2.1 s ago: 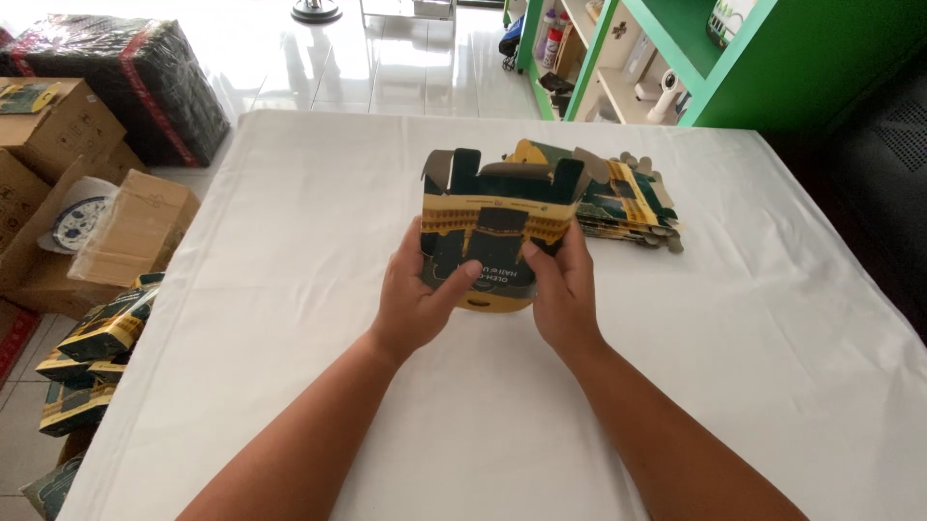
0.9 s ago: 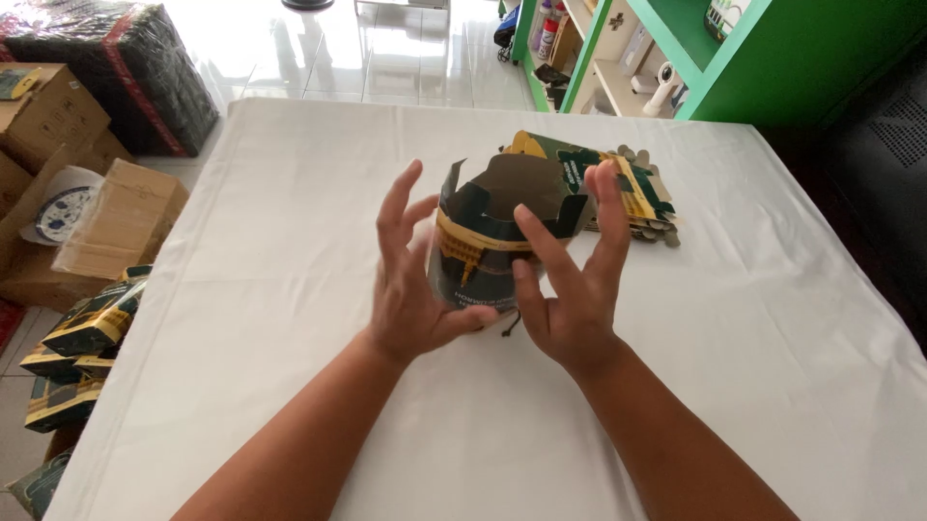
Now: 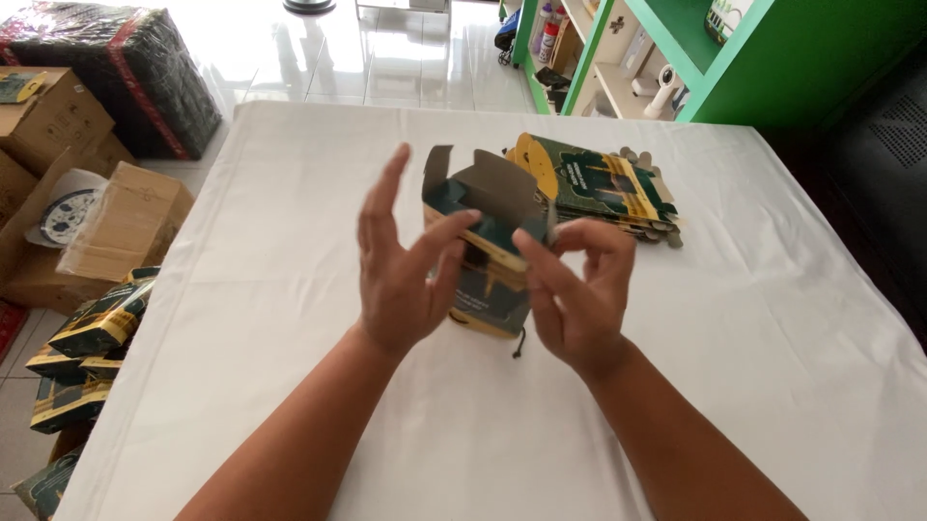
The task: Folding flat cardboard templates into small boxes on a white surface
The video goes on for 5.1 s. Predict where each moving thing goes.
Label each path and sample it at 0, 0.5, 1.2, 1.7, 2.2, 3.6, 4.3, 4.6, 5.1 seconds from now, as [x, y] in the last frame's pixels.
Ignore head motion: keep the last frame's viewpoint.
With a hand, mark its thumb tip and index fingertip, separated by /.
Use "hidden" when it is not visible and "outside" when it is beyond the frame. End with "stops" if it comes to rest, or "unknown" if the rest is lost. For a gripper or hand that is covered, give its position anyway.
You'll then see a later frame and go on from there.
green and yellow cardboard box: [490, 246] [494, 244] [498, 245] [502, 245] [499, 230] [504, 230] [509, 231] [509, 239] [512, 241]
left hand: [455, 240]/[474, 217] [499, 299]/[502, 245] [491, 297]/[482, 263] [501, 298]/[482, 274] [458, 242]/[398, 160] [501, 288]/[500, 275] [487, 261]/[475, 234] [476, 257]/[479, 242] [494, 279]/[465, 277]
right hand: [537, 273]/[516, 242] [510, 304]/[558, 248] [509, 284]/[517, 248] [498, 305]/[505, 259] [540, 264]/[557, 229] [525, 284]/[521, 271] [532, 333]/[584, 254] [518, 266]/[527, 243] [513, 254]/[521, 264]

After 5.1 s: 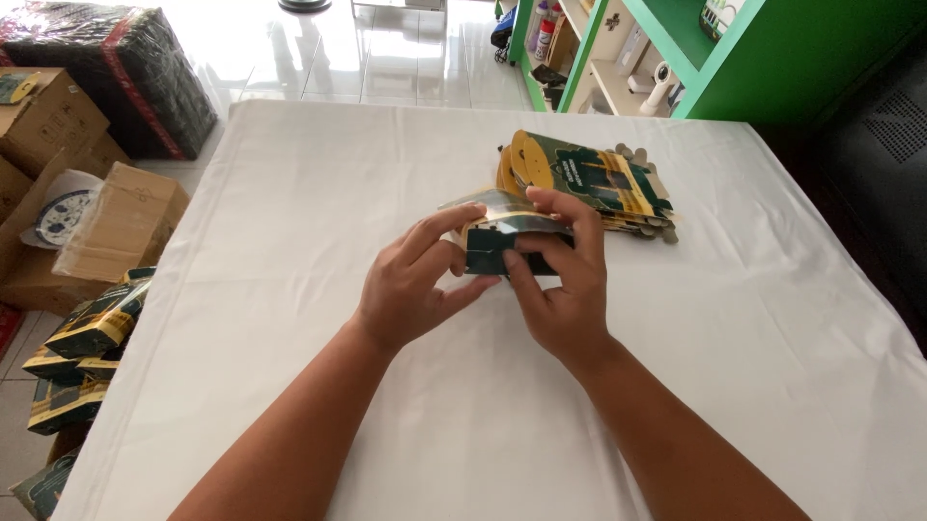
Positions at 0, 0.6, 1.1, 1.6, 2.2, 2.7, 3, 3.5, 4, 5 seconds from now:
green and yellow cardboard box: [507, 236] [509, 236] [508, 236] [490, 237] [488, 240] [479, 224] [492, 213] [477, 229] [508, 273] [506, 267]
left hand: [490, 274]/[461, 273] [494, 277]/[466, 274] [496, 276]/[464, 275] [482, 257]/[494, 227] [506, 267]/[498, 250] [496, 263]/[465, 199] [458, 240]/[440, 207] [450, 247]/[417, 193] [506, 339]/[502, 268] [501, 328]/[490, 266]
right hand: [507, 249]/[516, 259] [510, 251]/[526, 268] [511, 250]/[524, 267] [518, 250]/[509, 224] [505, 251]/[506, 240] [519, 246]/[531, 217] [530, 238]/[552, 206] [478, 291]/[512, 228] [534, 265]/[533, 213] [512, 263]/[531, 204]

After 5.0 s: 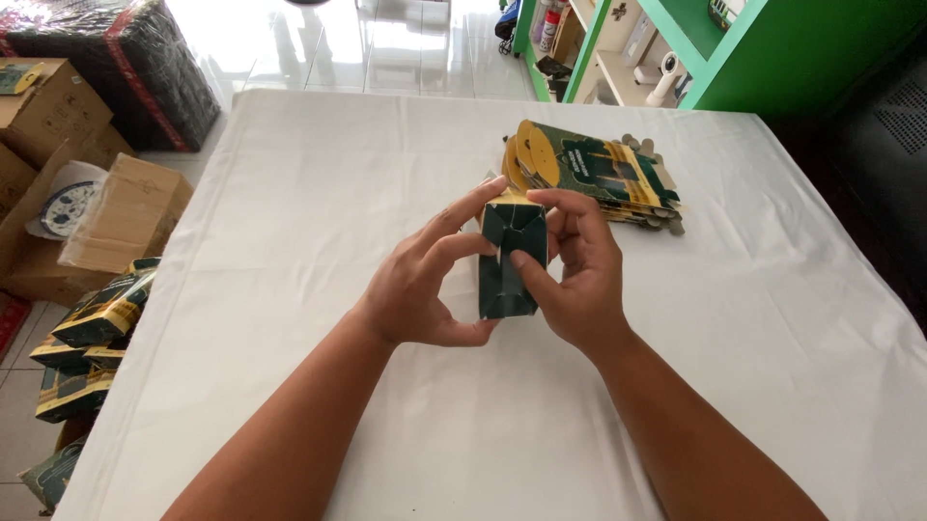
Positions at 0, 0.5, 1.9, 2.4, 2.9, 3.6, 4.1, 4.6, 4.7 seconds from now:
green and yellow cardboard box: [511, 258] [491, 225] [491, 160] [518, 217] [480, 232] [496, 242] [489, 248] [489, 247] [481, 242]
left hand: [506, 319]/[495, 257] [498, 297]/[433, 164] [438, 201]/[401, 167] [491, 239]/[408, 143] [510, 267]/[451, 176] [511, 275]/[478, 195] [514, 277]/[486, 199] [509, 281]/[479, 203] [512, 273]/[472, 195]
right hand: [517, 253]/[537, 195] [498, 271]/[537, 194] [548, 213]/[623, 165] [531, 223]/[592, 174] [536, 238]/[508, 190] [553, 215]/[552, 208] [503, 243]/[549, 254] [503, 233]/[503, 219] [509, 245]/[486, 234]

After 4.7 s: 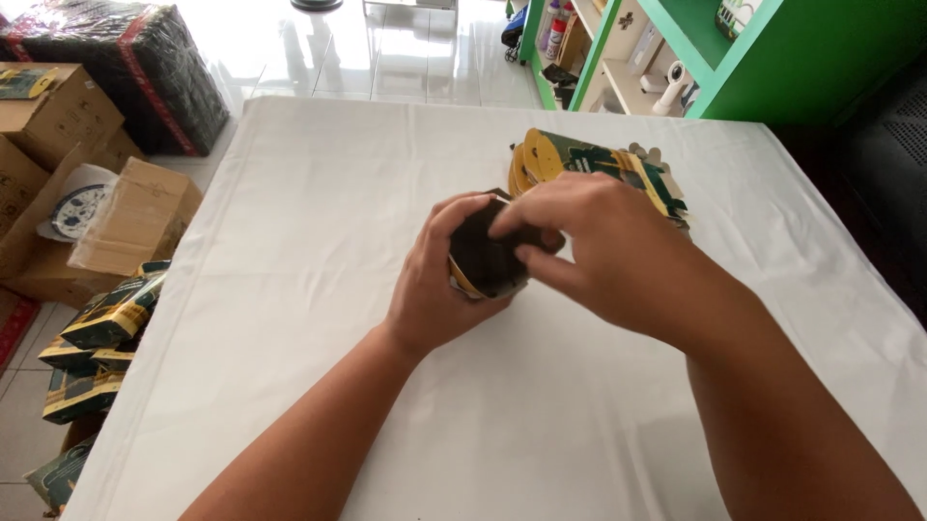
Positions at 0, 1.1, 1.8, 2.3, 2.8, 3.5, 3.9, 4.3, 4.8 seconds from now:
green and yellow cardboard box: [490, 249] [506, 234] [500, 253] [499, 256] [504, 255] [506, 257] [451, 256] [63, 281] [89, 319]
left hand: [520, 280]/[481, 202] [476, 242]/[486, 220] [473, 259]/[460, 231] [471, 255]/[467, 233] [495, 254]/[497, 237] [495, 261]/[499, 232] [442, 281]/[422, 248] [48, 293]/[8, 285] [127, 253]/[58, 216]
right hand: [518, 252]/[495, 241] [541, 248]/[531, 218] [542, 257]/[547, 224] [537, 260]/[553, 239] [523, 259]/[526, 221] [537, 260]/[554, 219] [486, 292]/[485, 271] [481, 319]/[470, 288] [478, 316]/[471, 291]

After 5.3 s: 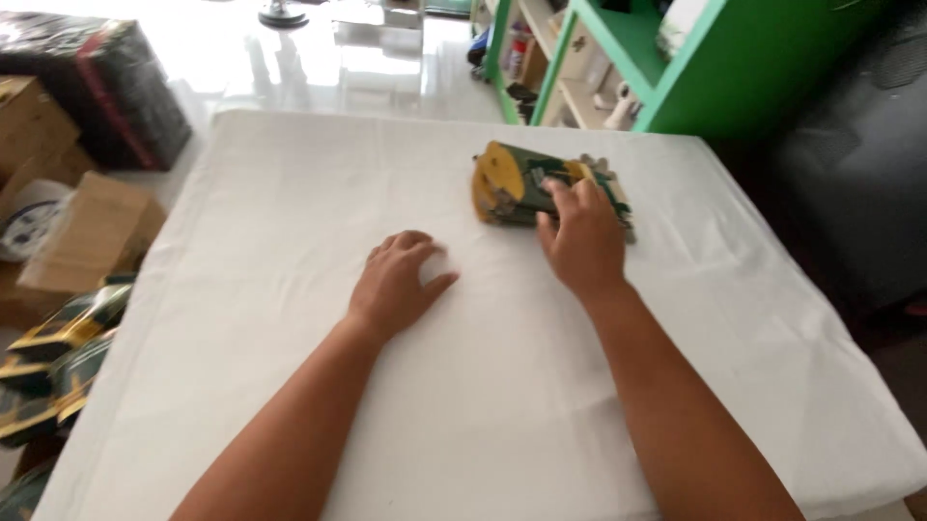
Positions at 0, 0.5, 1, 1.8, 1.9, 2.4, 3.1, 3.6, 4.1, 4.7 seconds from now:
green and yellow cardboard box: [550, 181] [565, 184] [564, 178] [465, 232] [464, 233] [453, 234] [466, 247] [460, 239] [468, 236] [471, 238]
left hand: [451, 278]/[444, 253] [452, 268]/[450, 252] [451, 256]/[444, 232] [453, 255]/[427, 227] [452, 262]/[423, 221] [474, 277]/[425, 208] [461, 272]/[460, 237] [420, 231]/[436, 204] [487, 295]/[497, 252] [461, 284]/[463, 261]
right hand: [543, 217]/[548, 184] [575, 219]/[572, 214] [608, 191]/[603, 176] [484, 252]/[483, 221] [478, 262]/[479, 223] [490, 252]/[541, 175] [478, 263]/[472, 232] [514, 261]/[491, 239] [465, 291]/[516, 217] [470, 286]/[476, 252]

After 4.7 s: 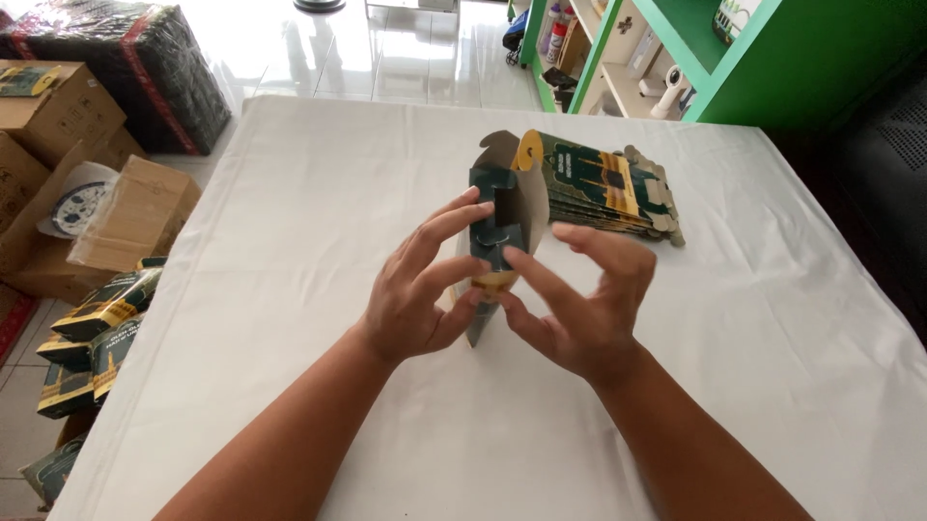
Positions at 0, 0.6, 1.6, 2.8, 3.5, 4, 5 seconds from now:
green and yellow cardboard box: [503, 239] [507, 238] [513, 235] [508, 217] [529, 258] [514, 252] [497, 251]
left hand: [490, 292]/[493, 267] [495, 298]/[498, 283] [501, 308]/[497, 271] [487, 265]/[468, 239] [494, 274]/[501, 264] [500, 284]/[468, 284] [505, 280]/[506, 254]
right hand: [499, 293]/[508, 256] [503, 309]/[510, 271] [528, 285]/[509, 257] [491, 341]/[479, 286] [501, 271]/[513, 262] [513, 256]/[524, 260] [516, 261]/[509, 232]

